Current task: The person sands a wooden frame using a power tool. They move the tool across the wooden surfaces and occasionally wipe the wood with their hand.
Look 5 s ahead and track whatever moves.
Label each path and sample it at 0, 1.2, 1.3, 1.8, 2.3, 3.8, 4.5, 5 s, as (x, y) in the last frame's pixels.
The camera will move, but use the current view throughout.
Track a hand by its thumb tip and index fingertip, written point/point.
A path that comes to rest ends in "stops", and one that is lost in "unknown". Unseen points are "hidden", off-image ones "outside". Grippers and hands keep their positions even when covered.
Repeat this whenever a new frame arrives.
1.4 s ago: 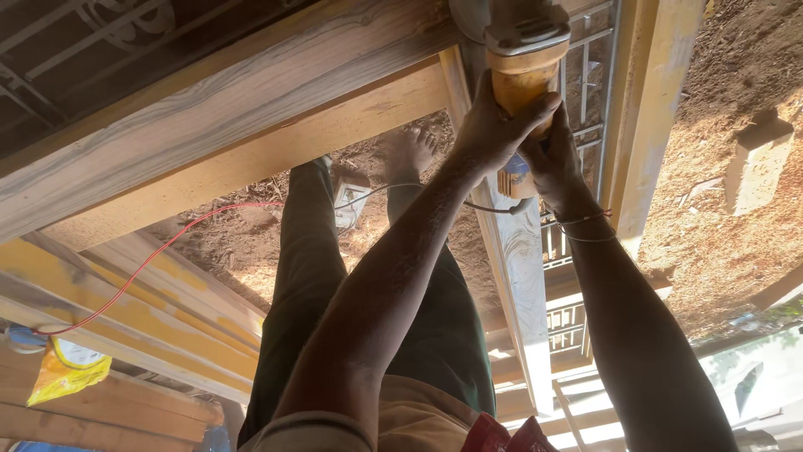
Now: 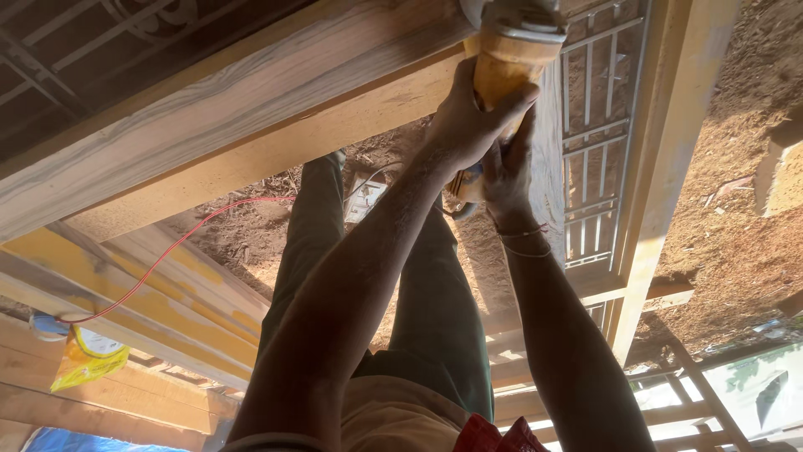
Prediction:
yellow angle grinder with sanding disc: (512, 63) (345, 110) (447, 83) (560, 126) (559, 174) (586, 303) (609, 335) (608, 348)
left hand: (530, 96)/(487, 64) (381, 147)/(358, 121) (477, 130)/(449, 92) (592, 166)/(553, 125) (565, 216)/(532, 177) (592, 329)/(575, 296) (611, 358)/(593, 329) (611, 363)/(593, 333)
right hand: (488, 129)/(530, 89) (363, 180)/(394, 116) (445, 158)/(484, 104) (547, 185)/(566, 148) (515, 229)/(544, 198) (567, 336)/(585, 318) (595, 357)/(598, 343) (598, 357)/(595, 349)

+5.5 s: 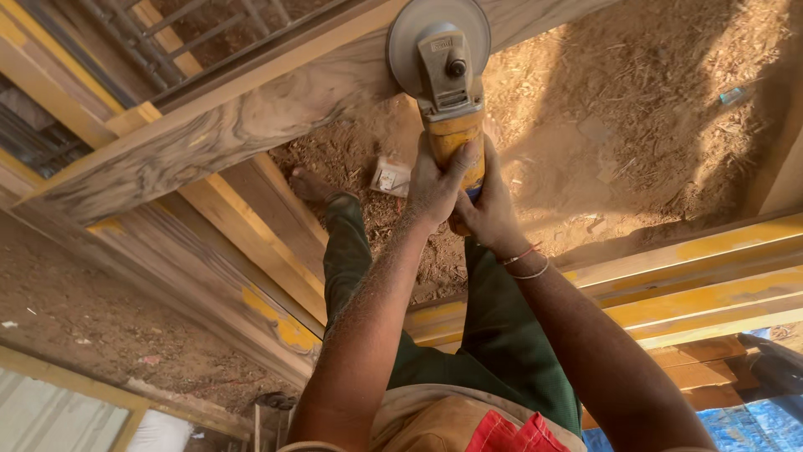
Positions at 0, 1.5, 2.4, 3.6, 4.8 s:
yellow angle grinder with sanding disc: (452, 116) (109, 207) (350, 158) (123, 265) (173, 364)
left hand: (469, 148)/(451, 129) (102, 240)/(140, 208) (159, 182)/(104, 140) (114, 292)/(135, 265) (169, 377)/(189, 345)
right hand: (453, 191)/(486, 136) (151, 260)/(150, 211) (336, 205)/(366, 172) (162, 299)/(155, 255) (196, 381)/(183, 341)

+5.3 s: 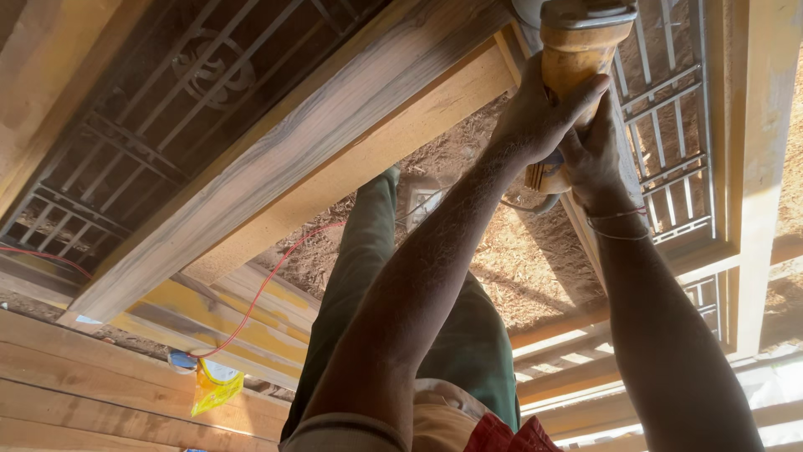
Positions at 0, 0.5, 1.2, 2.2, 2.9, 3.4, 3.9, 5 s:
yellow angle grinder with sanding disc: (577, 50) (373, 147) (323, 172) (621, 207) (695, 317) (724, 344) (742, 364) (704, 300)
left hand: (602, 86)/(558, 57) (391, 181)/(373, 156) (341, 197)/(339, 172) (633, 242)/(599, 204) (704, 347)/(682, 310) (735, 373)/(712, 337) (743, 385)/(715, 349) (729, 340)/(687, 295)
right hand: (554, 121)/(583, 75) (383, 208)/(405, 163) (341, 224)/(369, 168) (602, 258)/(618, 224) (682, 352)/(693, 326) (711, 372)/(709, 351) (735, 381)/(726, 366) (673, 329)/(668, 308)

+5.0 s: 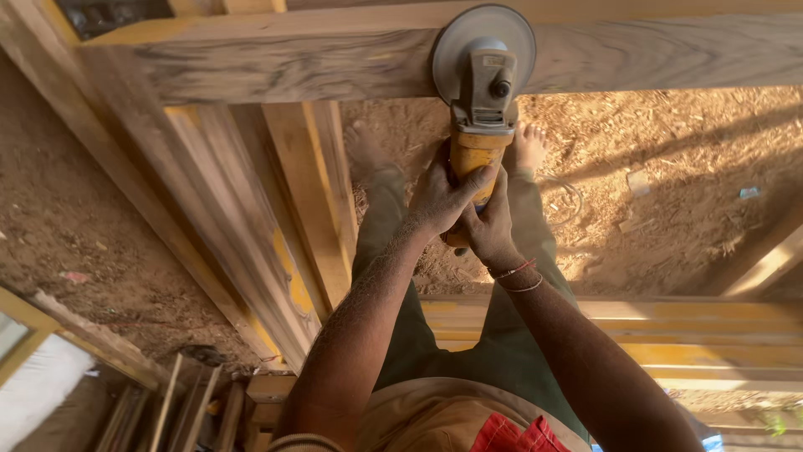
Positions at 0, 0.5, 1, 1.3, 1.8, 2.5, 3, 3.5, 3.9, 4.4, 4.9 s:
yellow angle grinder with sanding disc: (481, 132) (265, 145) (72, 148) (207, 137) (511, 146) (339, 120) (133, 119) (163, 215) (134, 129) (197, 236) (189, 109)
left hand: (488, 173)/(468, 138) (253, 182)/(267, 151) (82, 177)/(116, 150) (213, 173)/(231, 146) (199, 42)/(122, 30) (272, 192)/(224, 142) (123, 146)/(150, 128) (169, 229)/(183, 206) (138, 149)/(158, 129) (214, 246)/(226, 227) (196, 135)/(221, 109)
right hand: (458, 195)/(482, 161) (266, 202)/(290, 167) (121, 210)/(120, 147) (206, 201)/(223, 155) (481, 184)/(510, 162) (318, 173)/(352, 143) (163, 169)/(177, 125) (180, 249)/(187, 203) (163, 179)/(175, 130) (214, 271)/(213, 222) (211, 171)/(227, 112)

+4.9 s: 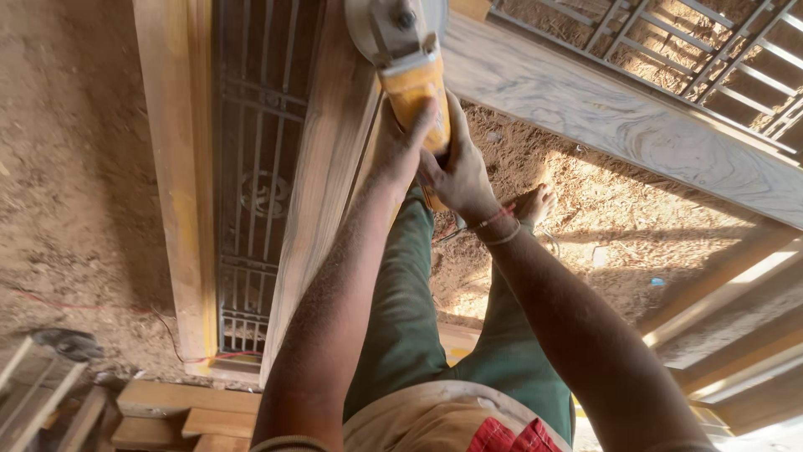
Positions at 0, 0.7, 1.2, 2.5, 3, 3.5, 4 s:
yellow angle grinder with sanding disc: (412, 75) (717, 190) outside outside outside outside outside
left hand: (429, 103)/(415, 84) (741, 220)/(694, 192) outside outside outside outside outside
right hand: (415, 145)/(449, 89) (696, 237)/(728, 206) outside outside outside outside outside

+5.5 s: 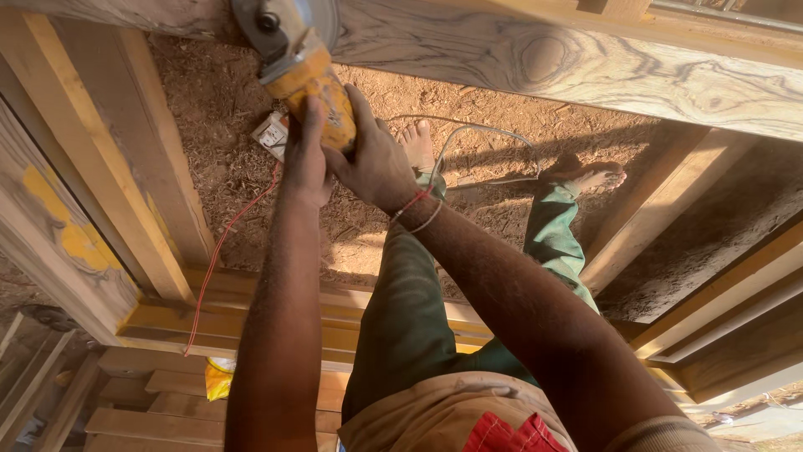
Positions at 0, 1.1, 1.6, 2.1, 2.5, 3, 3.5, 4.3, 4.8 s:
yellow angle grinder with sanding disc: (301, 78) outside outside outside outside (764, 136) (574, 92) (217, 12) (693, 83)
left hand: (307, 103)/(312, 89) outside outside outside outside (765, 171)/(702, 138) (599, 129)/(551, 96) (226, 29)/(254, 33) (727, 125)/(671, 92)
right hand: (328, 153)/(358, 87) outside outside outside outside (772, 213)/outside (556, 179)/(603, 109) (282, 120)/(303, 19) (658, 170)/(731, 94)

